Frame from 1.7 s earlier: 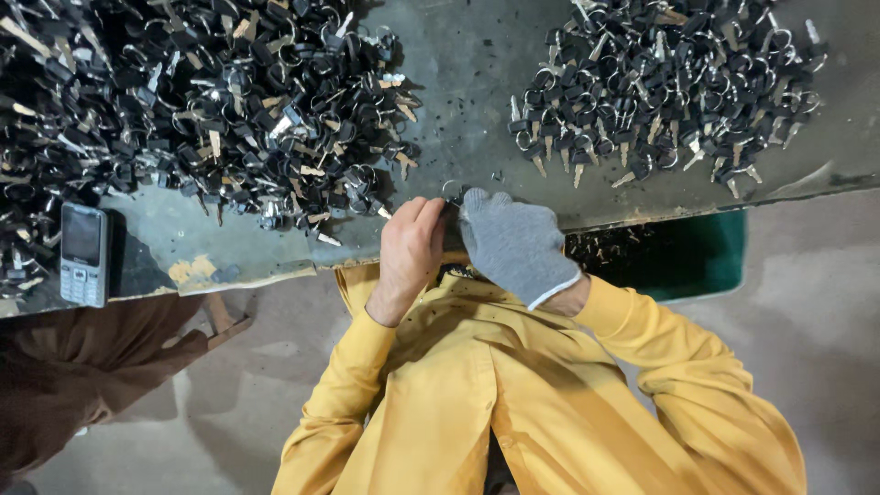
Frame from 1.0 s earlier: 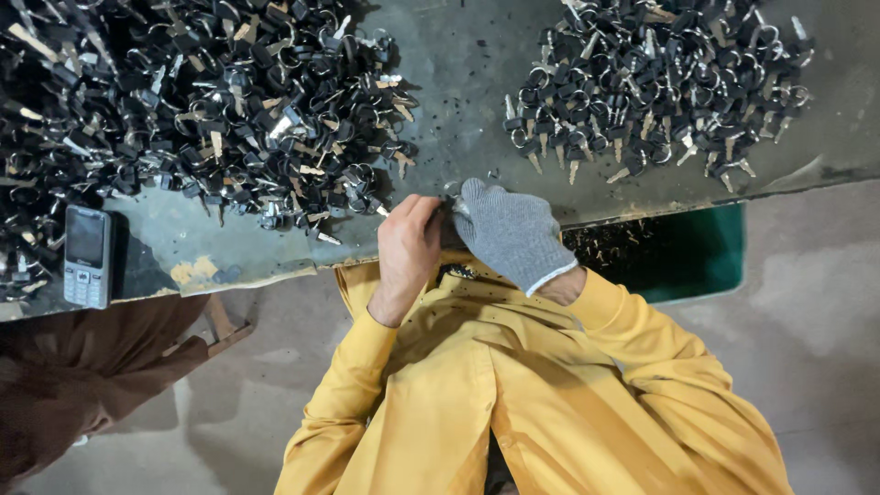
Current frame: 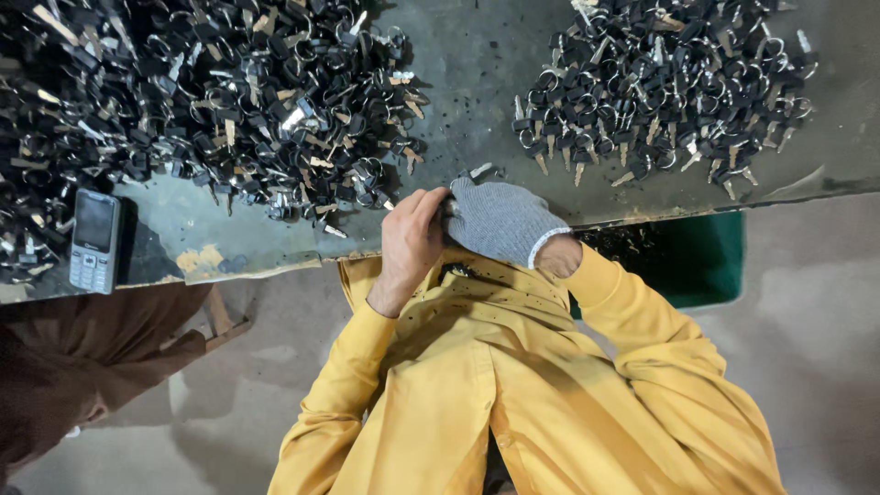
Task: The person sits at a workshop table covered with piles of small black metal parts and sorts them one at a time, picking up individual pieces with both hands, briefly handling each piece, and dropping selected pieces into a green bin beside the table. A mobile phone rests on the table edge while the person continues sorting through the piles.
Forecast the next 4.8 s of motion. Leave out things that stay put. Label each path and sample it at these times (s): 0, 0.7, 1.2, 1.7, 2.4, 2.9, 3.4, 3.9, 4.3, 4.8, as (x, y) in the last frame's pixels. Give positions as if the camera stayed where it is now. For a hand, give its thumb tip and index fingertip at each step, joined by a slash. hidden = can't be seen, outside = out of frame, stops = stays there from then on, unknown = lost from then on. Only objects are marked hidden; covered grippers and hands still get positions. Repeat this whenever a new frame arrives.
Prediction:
black-headed keys on a ring: (459, 188) (448, 179) (449, 171) (449, 164) hidden hidden hidden hidden hidden hidden
black-headed keys on a ring: hidden hidden hidden hidden (400, 140) (412, 146) (460, 177) (464, 184) (461, 181) (458, 191)
small metal trimming blade: (451, 209) (460, 211) (504, 186) (498, 158) (484, 159) (537, 127) (516, 158) (480, 194) (476, 202) (476, 206)
left hand: (436, 211)/(443, 189) (437, 212)/(443, 190) (443, 208)/(448, 184) (459, 201)/(457, 175) (401, 175)/(393, 151) (418, 176)/(411, 150) (461, 187)/(461, 166) (460, 199)/(457, 187) (453, 207)/(454, 189) (447, 210)/(449, 194)
right hand: (433, 218)/(445, 204) (459, 217)/(475, 205) (489, 207)/(493, 190) (483, 177)/(501, 158) (472, 180)/(484, 145) (510, 148)/(531, 110) (499, 169)/(516, 146) (476, 205)/(499, 193) (474, 211)/(491, 200) (481, 212)/(490, 206)

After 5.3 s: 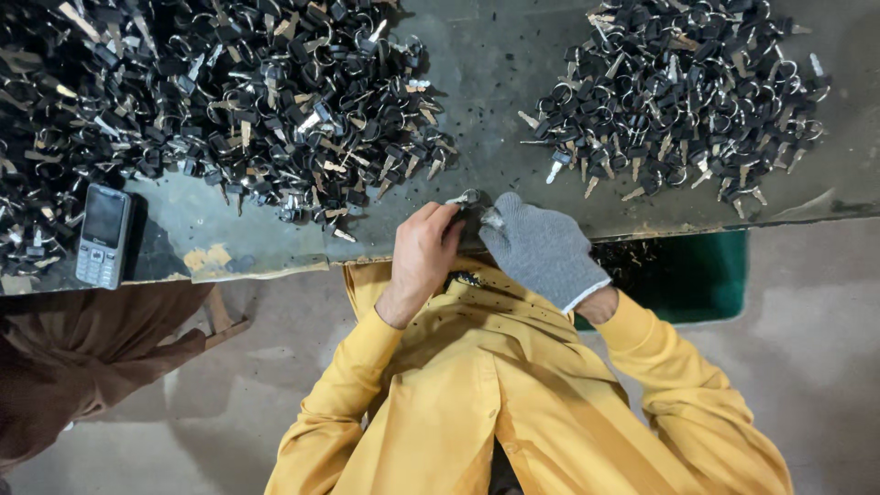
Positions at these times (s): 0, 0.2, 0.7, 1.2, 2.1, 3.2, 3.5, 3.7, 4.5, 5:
small metal trimming blade: (491, 219) (485, 219) (487, 217) (476, 226) (477, 237) (479, 233) (480, 231) (480, 233) (484, 214) (470, 213)
left hand: (460, 226)/(458, 210) (459, 227)/(462, 210) (461, 224)/(460, 212) (456, 225)/(461, 206) (459, 231)/(462, 200) (453, 229)/(460, 199) (459, 227)/(466, 196) (463, 227)/(466, 194) (458, 221)/(450, 207) (451, 223)/(449, 207)
right hand: (484, 229)/(506, 221) (480, 226)/(500, 219) (480, 224)/(499, 217) (470, 236)/(485, 219) (461, 248)/(476, 226) (471, 239)/(484, 216) (472, 240)/(483, 219) (468, 249)/(483, 230) (475, 226)/(498, 215) (474, 219)/(491, 208)

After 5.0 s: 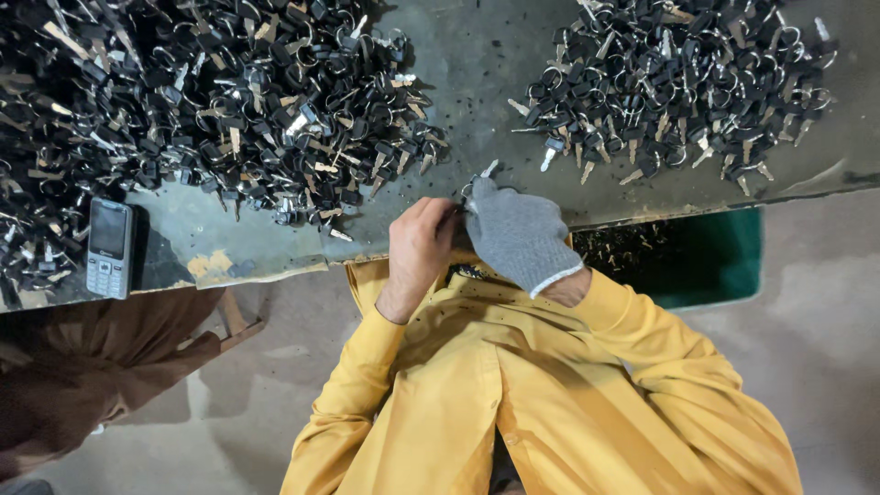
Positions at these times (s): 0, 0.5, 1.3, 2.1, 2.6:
black-headed keys on a ring: hidden hidden (469, 203) (466, 190) (465, 183)
small metal trimming blade: (470, 206) (472, 206) (496, 196) (477, 198) hidden
left hand: (452, 217)/(449, 201) (451, 213)/(450, 204) (468, 209)/(466, 188) (453, 211)/(458, 194) (451, 204)/(458, 192)
right hand: (475, 212)/(491, 200) (473, 213)/(489, 203) (479, 221)/(486, 168) (478, 204)/(492, 197) (471, 195)/(489, 189)

